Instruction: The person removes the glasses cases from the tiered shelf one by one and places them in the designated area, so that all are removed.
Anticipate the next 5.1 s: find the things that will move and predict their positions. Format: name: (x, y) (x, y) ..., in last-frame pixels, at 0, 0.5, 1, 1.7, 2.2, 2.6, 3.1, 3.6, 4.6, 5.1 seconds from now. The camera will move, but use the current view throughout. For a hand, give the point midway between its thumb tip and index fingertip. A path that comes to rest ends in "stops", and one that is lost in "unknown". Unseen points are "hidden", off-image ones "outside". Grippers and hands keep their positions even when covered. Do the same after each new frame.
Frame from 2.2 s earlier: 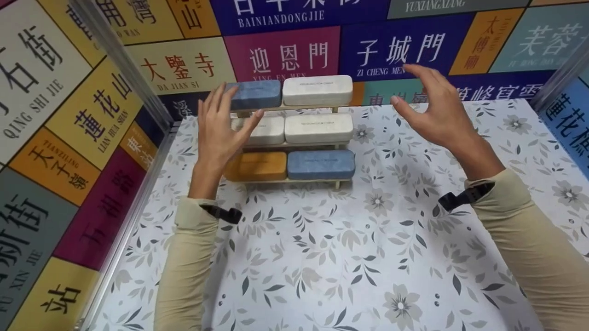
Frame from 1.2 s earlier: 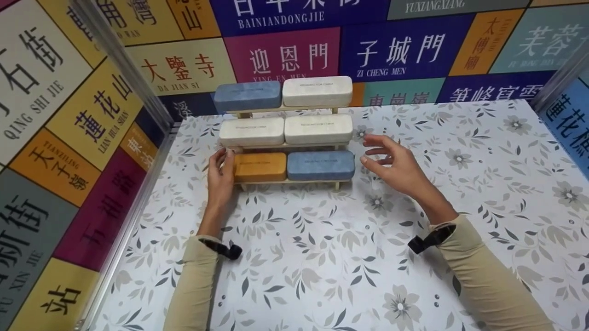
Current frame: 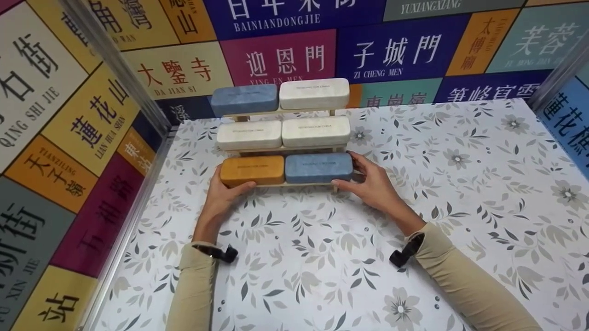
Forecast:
blue glasses case: (318, 167) (320, 167) (333, 166) (373, 161) (389, 149) (378, 143) (374, 138) stops
right hand: (347, 162) (348, 162) (362, 159) (402, 155) (418, 144) (407, 136) (399, 130) (395, 132) (377, 140) (335, 168)

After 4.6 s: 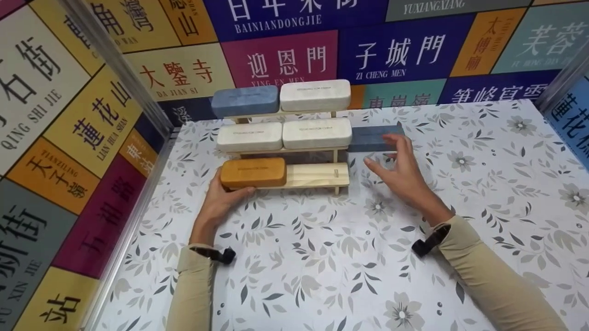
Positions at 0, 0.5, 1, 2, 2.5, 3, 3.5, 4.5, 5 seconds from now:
orange glasses case: (253, 172) (253, 172) (253, 172) (253, 172) (253, 172) (257, 172) (262, 165) (353, 122) (382, 116)
right hand: (380, 143) (336, 170) (311, 170) (286, 169) (282, 166) (285, 165) (298, 158) (387, 120) (417, 111)

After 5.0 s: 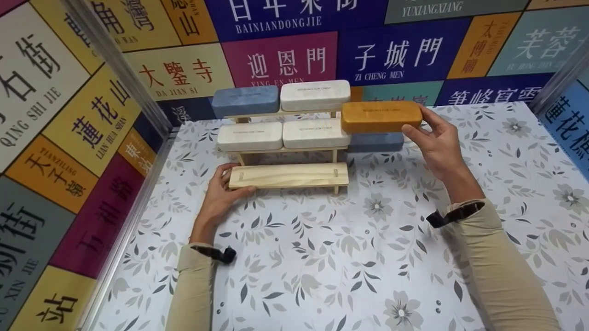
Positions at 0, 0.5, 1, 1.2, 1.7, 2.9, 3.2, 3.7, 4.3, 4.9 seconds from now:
orange glasses case: (381, 117) (406, 112) (430, 113) (438, 113) (450, 115) (437, 137) stops
right hand: (416, 111) (439, 110) (463, 111) (471, 112) (480, 116) (470, 128) (465, 128) (461, 127) (443, 111) (385, 120)

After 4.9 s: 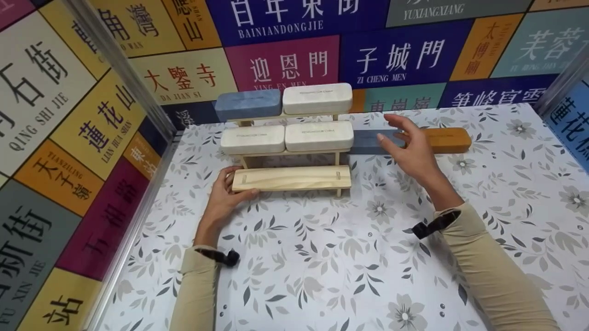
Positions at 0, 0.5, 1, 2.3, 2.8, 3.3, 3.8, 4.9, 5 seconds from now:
white glasses case: (319, 136) (319, 136) (319, 136) (334, 143) (361, 144) (392, 142) (389, 153) (378, 162) (378, 162)
right hand: (387, 122) (358, 129) (348, 126) (363, 137) (390, 137) (421, 138) (417, 146) (402, 155) (402, 155)

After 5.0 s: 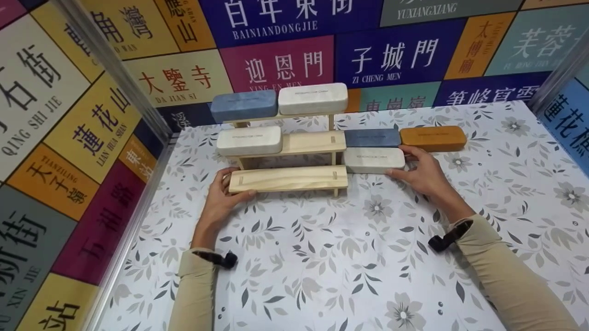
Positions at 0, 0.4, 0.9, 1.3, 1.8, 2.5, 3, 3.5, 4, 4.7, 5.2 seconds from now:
white glasses case: (248, 141) (248, 141) (248, 141) (248, 141) (248, 141) (248, 141) (248, 141) (248, 141) (250, 141) (252, 141) (264, 138)
right hand: (398, 154) (399, 153) (400, 152) (400, 139) (363, 136) (319, 133) (298, 132) (286, 130) (277, 131) (278, 134) (294, 131)

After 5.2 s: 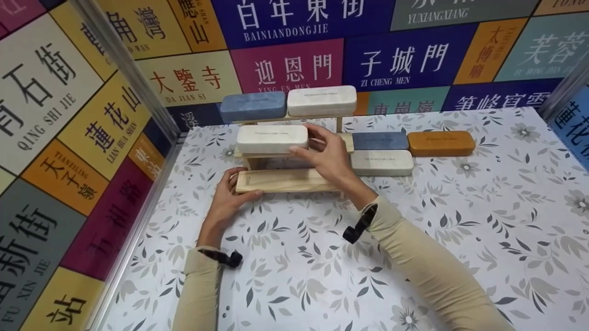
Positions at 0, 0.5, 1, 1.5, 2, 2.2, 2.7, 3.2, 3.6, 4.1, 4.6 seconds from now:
white glasses case: (272, 139) (296, 144) (335, 138) (376, 140) (403, 146) (412, 145) (435, 152) (452, 156) (453, 158) (450, 162) (448, 161)
right hand: (302, 133) (329, 137) (369, 132) (409, 136) (437, 141) (444, 141) (467, 148) (486, 152) (487, 154) (481, 155) (478, 154)

